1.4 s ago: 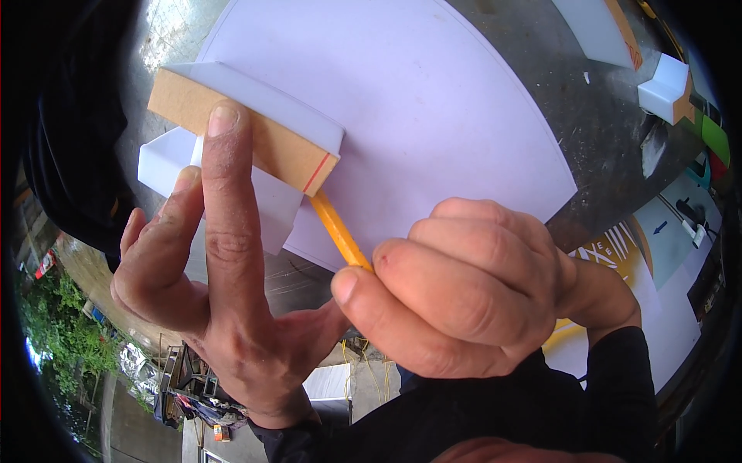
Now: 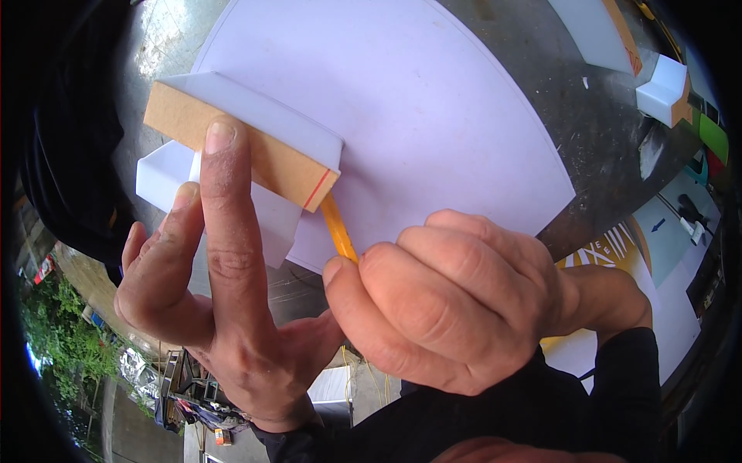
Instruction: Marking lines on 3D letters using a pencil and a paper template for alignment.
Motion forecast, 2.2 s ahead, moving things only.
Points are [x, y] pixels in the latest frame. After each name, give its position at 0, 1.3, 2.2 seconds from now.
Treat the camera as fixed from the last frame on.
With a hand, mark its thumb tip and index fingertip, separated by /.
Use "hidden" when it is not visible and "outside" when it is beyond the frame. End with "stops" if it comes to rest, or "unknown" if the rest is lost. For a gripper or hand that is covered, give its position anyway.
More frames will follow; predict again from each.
yellow pencil: [349, 255] [622, 154] [576, 242]
left hand: [324, 243]/[234, 129] [414, 295]/[237, 118] [401, 308]/[232, 167]
right hand: [360, 277]/[345, 274] [674, 176]/[637, 127] [614, 248]/[584, 214]

